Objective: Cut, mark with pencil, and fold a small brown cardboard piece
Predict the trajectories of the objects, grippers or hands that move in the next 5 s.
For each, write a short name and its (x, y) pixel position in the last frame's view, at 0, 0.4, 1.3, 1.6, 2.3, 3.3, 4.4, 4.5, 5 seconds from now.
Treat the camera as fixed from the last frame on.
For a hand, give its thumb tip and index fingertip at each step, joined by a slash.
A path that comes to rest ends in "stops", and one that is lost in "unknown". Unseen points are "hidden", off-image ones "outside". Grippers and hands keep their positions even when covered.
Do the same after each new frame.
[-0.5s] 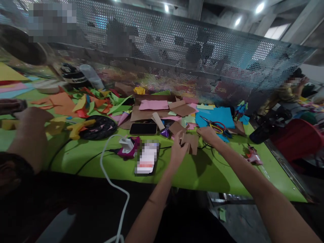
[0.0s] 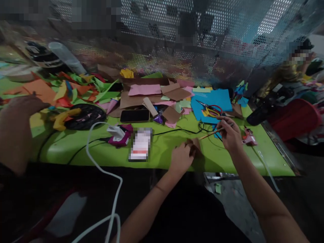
yellow pencil: (212, 134) (218, 141) (213, 138) (213, 139) (213, 140) (215, 144) (212, 140) (212, 142) (213, 147)
right hand: (221, 120)/(217, 119) (225, 136)/(227, 135) (207, 137)/(207, 137) (206, 136)/(208, 138) (206, 139)/(208, 141) (208, 145)/(208, 146) (205, 139)/(209, 141) (205, 141)/(209, 143) (208, 147)/(211, 148)

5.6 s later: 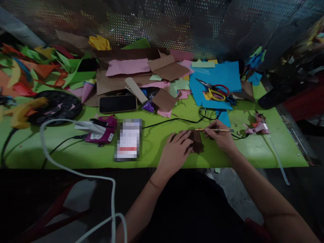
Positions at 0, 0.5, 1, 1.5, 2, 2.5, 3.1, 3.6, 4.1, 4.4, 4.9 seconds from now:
yellow pencil: (213, 130) (217, 144) (212, 131) (212, 132) (217, 149) (209, 134) (209, 134) (212, 145) (207, 134) (207, 133) (211, 142)
left hand: (191, 147)/(193, 144) (187, 145)/(193, 143) (186, 147)/(190, 143) (187, 147)/(190, 145) (187, 147)/(190, 145) (186, 148)/(189, 145) (185, 150)/(189, 144) (183, 150)/(188, 146) (185, 150)/(187, 145) (185, 150)/(187, 145) (182, 148)/(187, 145)
right hand: (205, 129)/(209, 130) (207, 143)/(212, 145) (205, 129)/(209, 131) (203, 131)/(208, 132) (205, 148)/(210, 150) (201, 131)/(202, 131) (199, 131)/(203, 133) (202, 146)/(206, 147) (197, 132)/(201, 133) (197, 132)/(201, 133) (199, 143)/(203, 144)

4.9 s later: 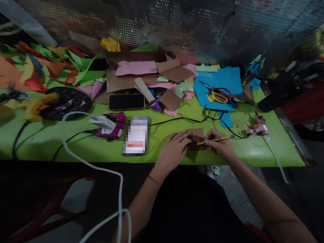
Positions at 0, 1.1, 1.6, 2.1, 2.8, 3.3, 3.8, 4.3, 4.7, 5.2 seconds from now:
yellow pencil: (215, 140) (210, 133) (213, 144) (206, 130) (211, 143) (205, 132) (203, 131) (211, 145) (210, 136) (204, 135)
left hand: (187, 146)/(192, 143) (187, 146)/(189, 144) (185, 146)/(189, 144) (186, 147)/(188, 144) (184, 147)/(189, 141) (184, 148)/(187, 144) (184, 148)/(186, 145) (183, 146)/(187, 144) (191, 150)/(192, 144) (197, 157)/(197, 143)
right hand: (204, 141)/(207, 142) (200, 132)/(204, 134) (201, 144)/(206, 146) (196, 128)/(200, 130) (199, 143)/(204, 145) (195, 131)/(199, 131) (193, 130)/(196, 132) (198, 143)/(203, 146) (205, 133)/(205, 134) (195, 134)/(196, 134)

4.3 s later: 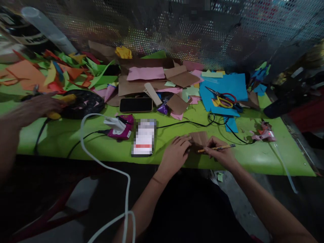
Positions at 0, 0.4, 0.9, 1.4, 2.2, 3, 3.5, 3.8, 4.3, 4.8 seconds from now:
yellow pencil: (216, 148) (216, 140) (210, 139) (207, 139) (224, 139) (213, 142) (228, 142) (211, 145) (219, 144) (216, 147)
left hand: (188, 149)/(192, 147) (196, 153)/(198, 147) (202, 161)/(203, 146) (200, 160)/(202, 147) (202, 161)/(205, 149) (202, 163)/(205, 149) stops
right hand: (203, 147)/(209, 150) (210, 137)/(210, 138) (201, 137)/(202, 138) (199, 138)/(200, 138) (213, 135)/(216, 137) (204, 139)/(205, 141) (215, 136)/(218, 138) (202, 143)/(204, 145) (209, 141)/(210, 143) (207, 144)/(209, 146)

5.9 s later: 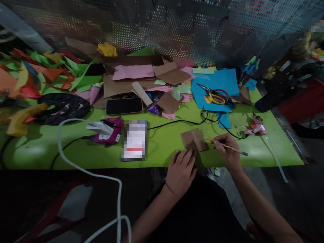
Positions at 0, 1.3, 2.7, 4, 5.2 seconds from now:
small brown cardboard piece: (194, 140) (194, 140) (193, 141) (193, 141) (193, 155)
yellow pencil: (226, 146) (227, 150) (223, 153) (225, 154) (232, 113)
left hand: (196, 166)/(197, 152) (196, 168)/(198, 153) (186, 156)/(189, 150) (190, 166)/(195, 157) (190, 167)/(195, 150)
right hand: (213, 141)/(215, 143) (213, 145)/(215, 146) (211, 148)/(213, 151) (213, 149)/(215, 152) (231, 113)/(228, 105)

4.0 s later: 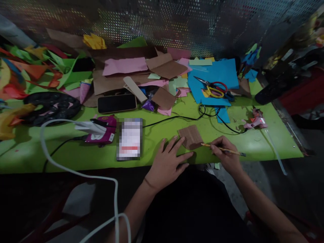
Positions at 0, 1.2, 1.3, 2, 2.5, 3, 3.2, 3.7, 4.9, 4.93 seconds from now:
small brown cardboard piece: (191, 138) (191, 151) (193, 157) (197, 102) (195, 105) (196, 101) (197, 102) (204, 99) stops
yellow pencil: (223, 149) (231, 107) (229, 110) (239, 104) stops
left hand: (188, 163)/(193, 153) (188, 163)/(193, 146) (186, 162)/(195, 151) (199, 99)/(194, 98) (197, 103)/(193, 100) (200, 103)/(194, 99) (201, 105)/(196, 99) (201, 103)/(200, 105) (198, 106)/(196, 105) (198, 107)/(196, 105)
right hand: (211, 145)/(213, 147) (230, 106)/(227, 98) (223, 110)/(219, 104) (207, 101)/(207, 103) (208, 112)/(199, 105) (204, 111)/(196, 103) (205, 109)/(199, 105) (205, 104)/(207, 106) (203, 107)/(203, 107) (203, 107)/(203, 107)

